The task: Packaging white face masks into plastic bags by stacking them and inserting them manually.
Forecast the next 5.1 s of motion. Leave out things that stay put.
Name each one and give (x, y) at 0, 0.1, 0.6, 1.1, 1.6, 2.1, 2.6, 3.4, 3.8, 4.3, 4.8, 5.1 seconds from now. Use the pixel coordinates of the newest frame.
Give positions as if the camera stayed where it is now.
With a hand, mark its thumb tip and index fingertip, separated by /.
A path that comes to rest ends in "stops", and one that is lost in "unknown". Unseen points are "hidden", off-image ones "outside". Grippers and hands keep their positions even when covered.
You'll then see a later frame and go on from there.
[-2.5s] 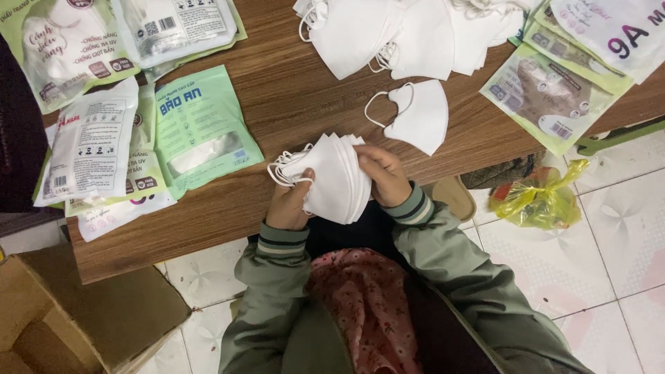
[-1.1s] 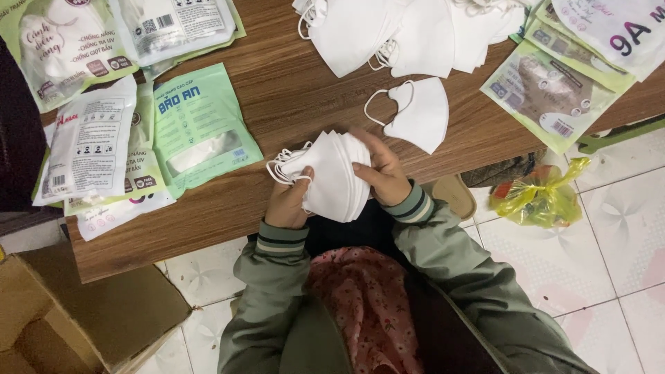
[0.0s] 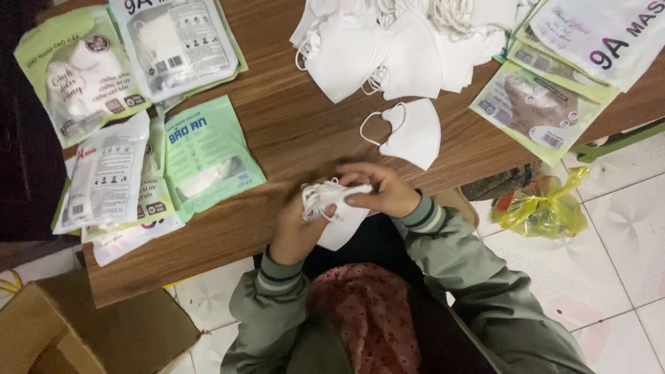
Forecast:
stack of white face masks: (337, 210) (338, 211) (332, 180) (333, 185) (335, 193) (349, 194) (310, 170) (318, 172) (319, 171) (315, 171) (297, 175) (225, 200)
light green plastic mask bag with clear window: (540, 109) (540, 109) (540, 109) (540, 109) (540, 109) (540, 109) (540, 109) (540, 109) (540, 109) (538, 105) (520, 73) (356, 126)
left hand: (337, 202)/(327, 182) (342, 206)/(335, 180) (337, 226)/(282, 168) (338, 201)/(281, 171) (350, 199)/(315, 165) (338, 190)/(323, 170) (317, 187)/(305, 172) (320, 192)/(307, 174) (319, 191)/(307, 173) (317, 190)/(304, 173) (302, 193)/(290, 177) (238, 215)/(197, 195)
right hand: (344, 203)/(338, 166) (347, 212)/(335, 180) (349, 192)/(347, 173) (339, 197)/(340, 167) (340, 195)/(344, 169) (380, 199)/(375, 166) (570, 71)/(595, 42) (604, 67)/(602, 68) (595, 75)/(596, 66) (544, 160)/(533, 126) (549, 105)/(554, 94) (321, 171)/(321, 157)

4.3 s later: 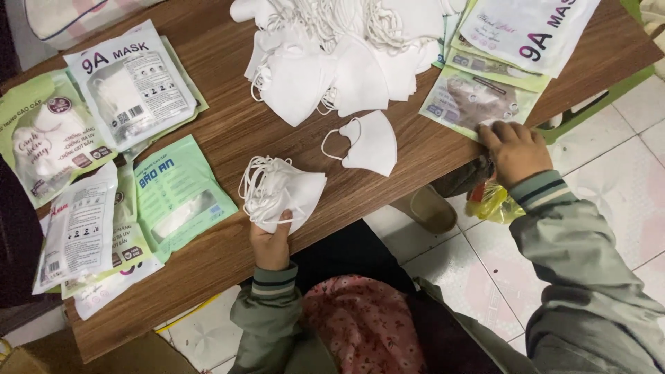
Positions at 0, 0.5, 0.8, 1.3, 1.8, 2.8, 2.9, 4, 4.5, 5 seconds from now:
stack of white face masks: (285, 195) (270, 201) (199, 235) (256, 224) (359, 152) (337, 196) (335, 196) (337, 203) (306, 192) (276, 214)
light green plastic mask bag with clear window: (481, 104) (441, 85) (305, 153) (272, 175) (271, 179) (277, 190) (274, 195) (275, 197) (278, 192) (271, 227)
left hand: (288, 213)/(276, 199) (275, 218)/(263, 205) (211, 249)/(169, 236) (283, 228)/(227, 234) (320, 206)/(306, 192) (316, 204)/(312, 195) (313, 201)/(308, 191) (312, 206)/(310, 191) (317, 206)/(318, 191) (301, 209)/(297, 194)
right hand: (497, 153)/(481, 124) (474, 107)/(475, 97) (283, 197)/(283, 183) (290, 227)/(273, 206) (351, 155)/(363, 136) (339, 191)/(331, 169) (333, 194)/(331, 175) (329, 198)/(331, 180) (320, 197)/(316, 180) (300, 220)/(290, 217)

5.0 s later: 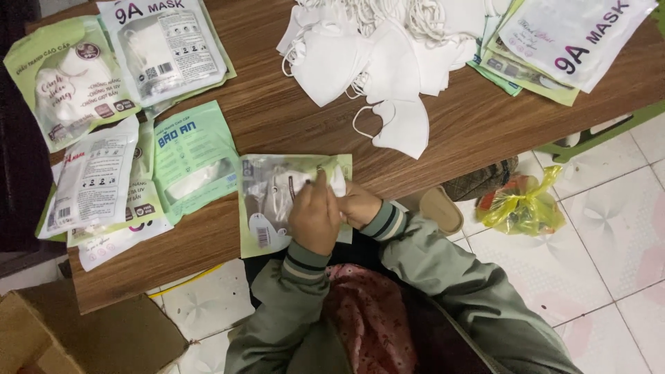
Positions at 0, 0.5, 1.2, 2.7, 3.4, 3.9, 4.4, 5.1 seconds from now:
stack of white face masks: (293, 191) (290, 193) (321, 203) (190, 161) stops
light green plastic mask bag with clear window: (291, 202) (297, 197) (336, 196) (190, 154) stops
loose bundle of white face masks: (325, 64) (325, 64) (325, 64) (325, 64) (312, 68) (306, 70) (306, 65) (370, 92)
left hand: (325, 186)/(323, 171) (331, 201)/(333, 185) (294, 214)/(249, 193) (279, 193)/(263, 178) (286, 194)/(285, 184) stops
right hand: (317, 201)/(308, 196) (321, 201)/(318, 204) (343, 185)/(336, 180) (347, 78)/(376, 61) (329, 73)/(364, 25) (329, 77)/(349, 57) (329, 72)/(346, 60) (391, 104)/(436, 65)

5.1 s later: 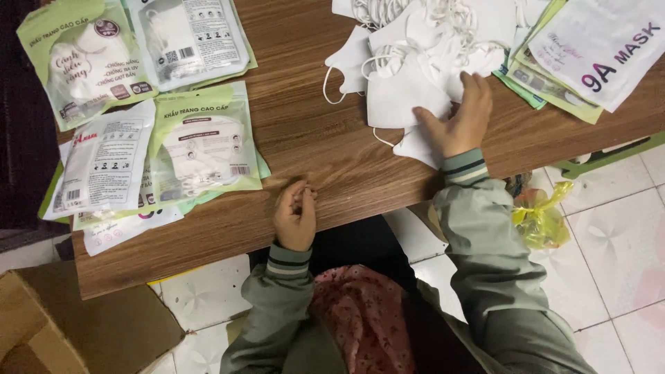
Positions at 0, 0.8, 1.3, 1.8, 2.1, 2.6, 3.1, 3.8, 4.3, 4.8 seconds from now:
white folded face mask: hidden hidden (397, 90) (359, 187) (344, 197) (341, 183) (340, 184) (324, 181) hidden hidden
white folded face mask: hidden hidden hidden hidden hidden (397, 98) (399, 87) (367, 186) (345, 191) (344, 189)
left hand: (305, 191)/(305, 183) (324, 345)/(335, 317) unknown
right hand: (415, 107)/(466, 71) (405, 124)/(399, 107) (403, 120)/(399, 108) (388, 174)/(378, 166) (365, 174)/(360, 167) (399, 128)/(394, 110) (407, 110)/(400, 100) (373, 158)/(366, 155) (340, 168)/(338, 166) (365, 140)/(366, 132)

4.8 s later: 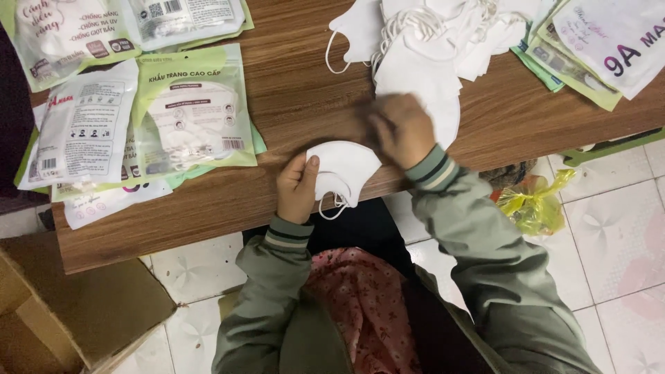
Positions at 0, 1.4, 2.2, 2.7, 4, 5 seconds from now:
white folded face mask: hidden (419, 51) (344, 178) stops
right hand: (369, 117)/(371, 108) (436, 83)/(425, 68) (342, 158)/(340, 154) (398, 103)/(398, 85) (404, 103)/(406, 84) (411, 95)/(407, 82)

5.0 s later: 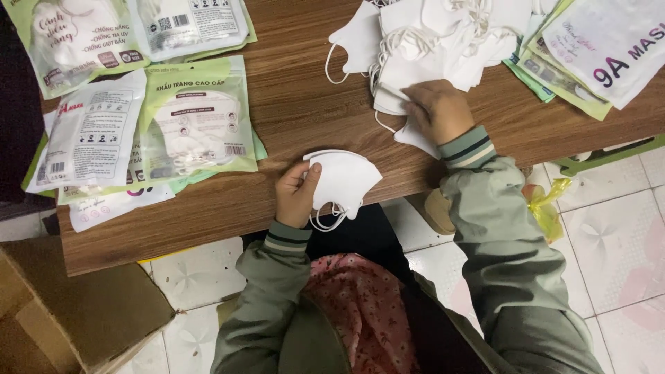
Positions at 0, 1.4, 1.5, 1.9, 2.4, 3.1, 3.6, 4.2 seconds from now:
white folded face mask: (408, 76) (343, 182) (340, 182) (344, 184) (344, 182) (350, 184) stops
right hand: (407, 104)/(403, 91) (346, 155)/(340, 156) (341, 158)/(336, 156) (346, 158)/(340, 161) (349, 153)/(349, 145) (414, 113)/(403, 93) (405, 115)/(404, 92) (407, 118)/(402, 95)

